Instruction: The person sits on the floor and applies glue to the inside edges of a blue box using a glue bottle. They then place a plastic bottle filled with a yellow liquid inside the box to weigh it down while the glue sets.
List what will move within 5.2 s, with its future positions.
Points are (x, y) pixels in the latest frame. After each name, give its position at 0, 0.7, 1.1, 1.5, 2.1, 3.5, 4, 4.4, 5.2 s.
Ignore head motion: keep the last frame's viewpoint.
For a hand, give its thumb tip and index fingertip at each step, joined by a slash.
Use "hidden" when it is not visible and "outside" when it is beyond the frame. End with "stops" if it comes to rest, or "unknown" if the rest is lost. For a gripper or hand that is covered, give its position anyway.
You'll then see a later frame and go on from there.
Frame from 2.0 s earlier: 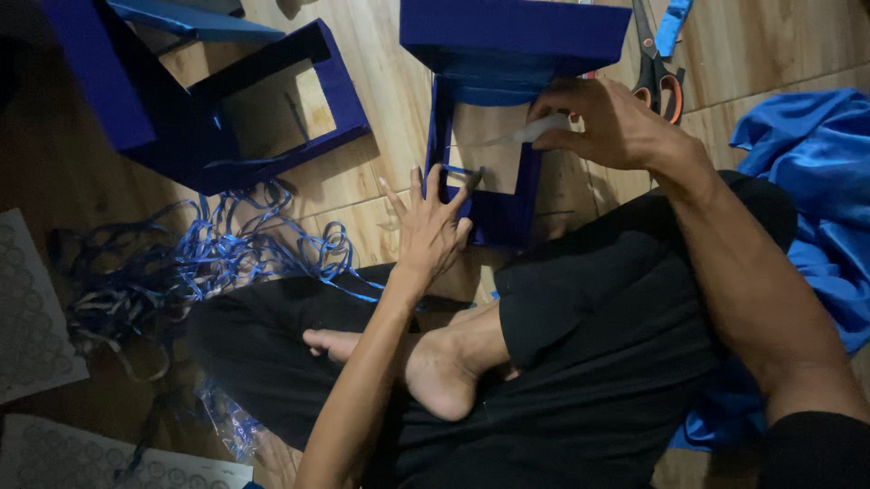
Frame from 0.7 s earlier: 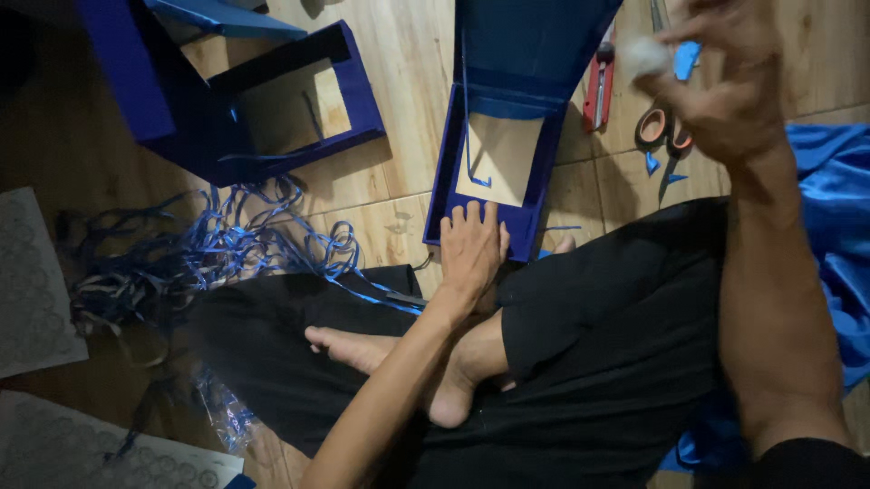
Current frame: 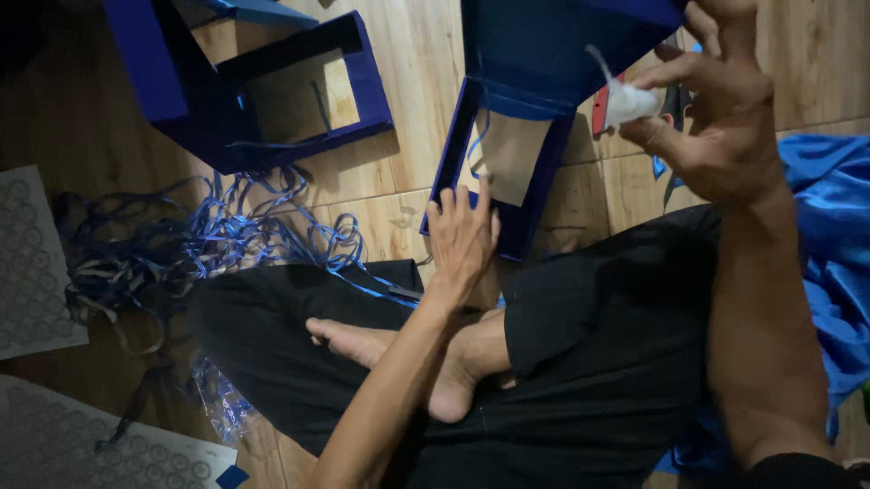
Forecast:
dark blue hinged box: (519, 120) (520, 119) (526, 110) (526, 111) (523, 113) (504, 95) (502, 95) (499, 97) (488, 100)
small white glue bottle: (629, 103) (620, 131) (628, 118) (629, 118) (625, 119) (580, 122) (575, 126) (573, 127) (556, 148)
left hand: (497, 222)/(484, 183) (493, 191)/(482, 188) (480, 198)/(484, 184) (487, 215)/(499, 187) (518, 229)/(506, 191) (471, 197)/(443, 160) (485, 204)/(458, 171) (501, 187)/(504, 180) (508, 207)/(526, 170)
right hand: (616, 125)/(632, 92) (611, 151)/(621, 123) (619, 141)/(628, 109) (620, 142)/(629, 112) (616, 145)/(624, 113) (561, 138)/(580, 116) (558, 142)/(578, 118) (556, 145)/(576, 121) (550, 163)/(563, 138)

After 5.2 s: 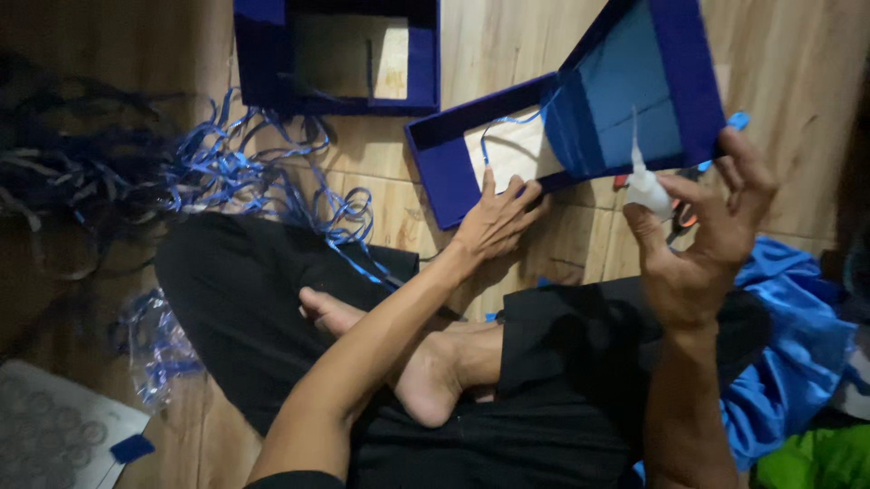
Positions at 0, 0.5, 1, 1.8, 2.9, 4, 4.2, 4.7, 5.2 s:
dark blue hinged box: (564, 125) (546, 134) (550, 134) (550, 136) (567, 125) (563, 123) stops
small white glue bottle: (647, 193) (610, 197) (612, 174) (636, 207) (523, 191) (532, 189) (536, 187) (531, 185) (523, 179)
left hand: (528, 229)/(558, 200) (518, 216)/(541, 181) (527, 227)/(539, 183) (507, 205)/(514, 199) (512, 201)/(514, 192) (507, 200)/(508, 197) (509, 199)/(511, 193) stops
right hand: (635, 205)/(660, 186) (594, 211)/(627, 192) (596, 189)/(628, 173) (622, 225)/(649, 209) (517, 205)/(531, 189) (529, 195)/(539, 192) (527, 193)/(540, 189) (517, 189)/(530, 185) (512, 182)/(529, 178)

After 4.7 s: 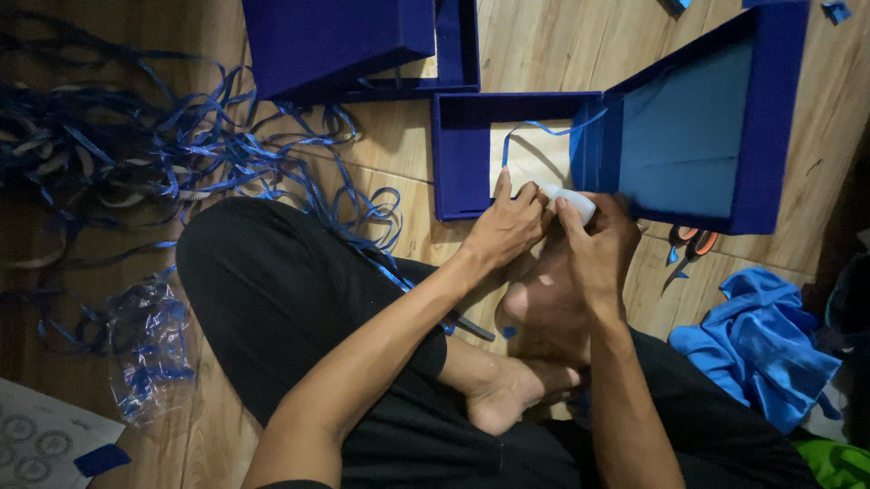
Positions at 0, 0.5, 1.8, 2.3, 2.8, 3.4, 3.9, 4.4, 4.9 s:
small white glue bottle: (572, 205) (571, 201) (578, 201) (588, 188) (583, 190) stops
left hand: (552, 221)/(554, 209) (550, 222)/(554, 208) (549, 227)/(544, 217) (552, 225)/(547, 215) (550, 225)/(548, 215) (545, 222)/(547, 208) (540, 206)/(537, 191) (503, 134)/(492, 103) (509, 116)/(505, 98)
right hand: (558, 208)/(570, 205) (559, 203)/(575, 201) (581, 211)/(578, 214) (594, 198)/(591, 202) (594, 199)/(609, 199) (587, 199)/(603, 199) (585, 199)/(581, 197) stops

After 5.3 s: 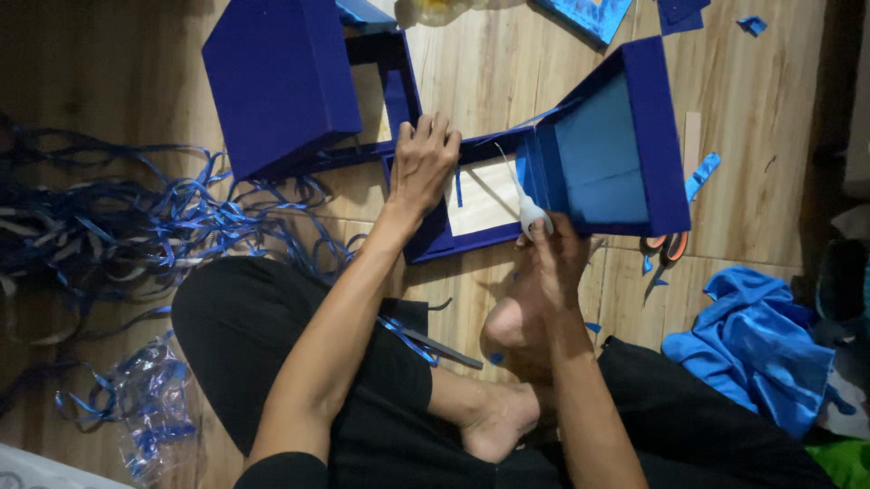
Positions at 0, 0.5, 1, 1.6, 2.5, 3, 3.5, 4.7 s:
left hand: (462, 153)/(453, 147) (457, 141)/(452, 149) (470, 233)/(469, 228) (460, 224)/(464, 213) (456, 241)/(438, 244) (450, 247)/(438, 237) (449, 245)/(456, 227) (432, 213)/(457, 185)

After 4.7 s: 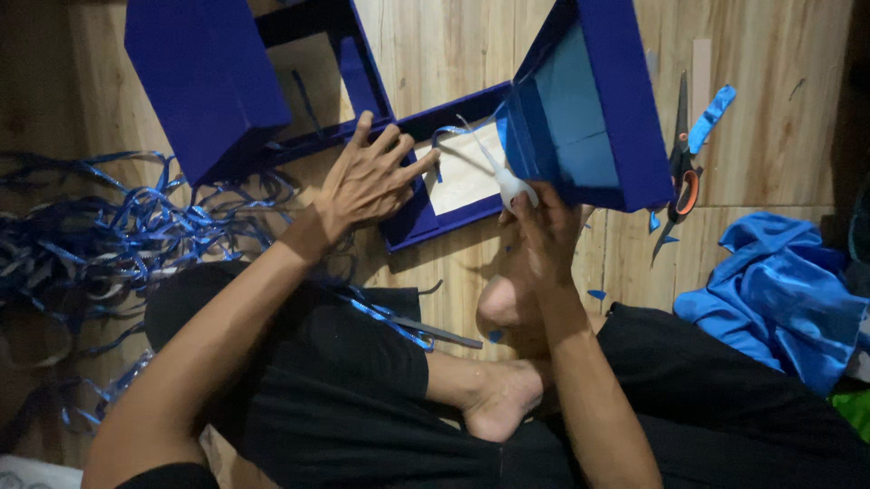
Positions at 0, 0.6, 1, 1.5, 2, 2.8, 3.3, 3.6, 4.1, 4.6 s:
dark blue hinged box: (523, 143) (523, 144) (524, 141) (521, 141) (515, 143) (513, 145) (511, 146) (513, 147) (507, 144) (500, 148)
small white glue bottle: (515, 190) (515, 191) (514, 192) (512, 193) (508, 194) (501, 195) stops
left hand: (410, 194)/(433, 160) (415, 192)/(429, 165) (415, 191)/(427, 161) (415, 168)/(429, 145) (413, 149)/(426, 136) (409, 150)/(418, 138) (416, 188)/(440, 158) (412, 174)/(436, 148) (411, 157)/(417, 141) (419, 151)/(415, 144)
right hand: (524, 201)/(520, 195) (524, 201)/(521, 195) (523, 201)/(521, 198) (520, 204)/(512, 203) (514, 204)/(509, 201) (501, 201)/(504, 203) (504, 202)/(505, 205) (506, 202)/(508, 203) (503, 201)/(506, 202) (497, 199)/(503, 199)

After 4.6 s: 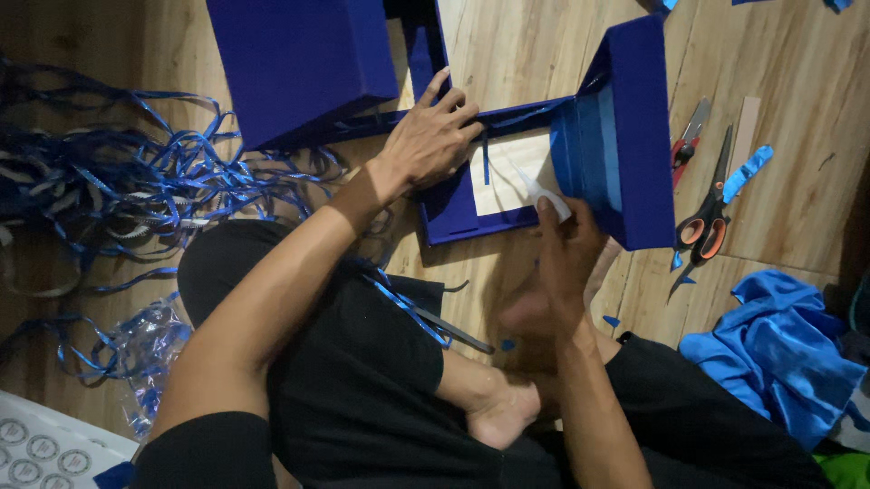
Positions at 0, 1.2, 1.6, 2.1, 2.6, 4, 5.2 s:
dark blue hinged box: (560, 160) (556, 161) (556, 159) (562, 157) (556, 159) (539, 160) (548, 154)
small white glue bottle: (549, 201) (541, 196) (541, 194) (546, 201) (546, 151) (521, 132) (536, 121)
left hand: (479, 148)/(475, 140) (481, 143)/(479, 136) (478, 147)/(477, 137) (476, 151)/(479, 136) (476, 146)/(475, 139) (479, 139)/(492, 130) (480, 132)/(486, 124)
right hand: (548, 209)/(552, 211) (540, 199)/(542, 207) (540, 198)/(542, 204) (551, 213)/(567, 189) (518, 169)/(538, 159) (489, 135)/(507, 137) (502, 121)/(516, 131)

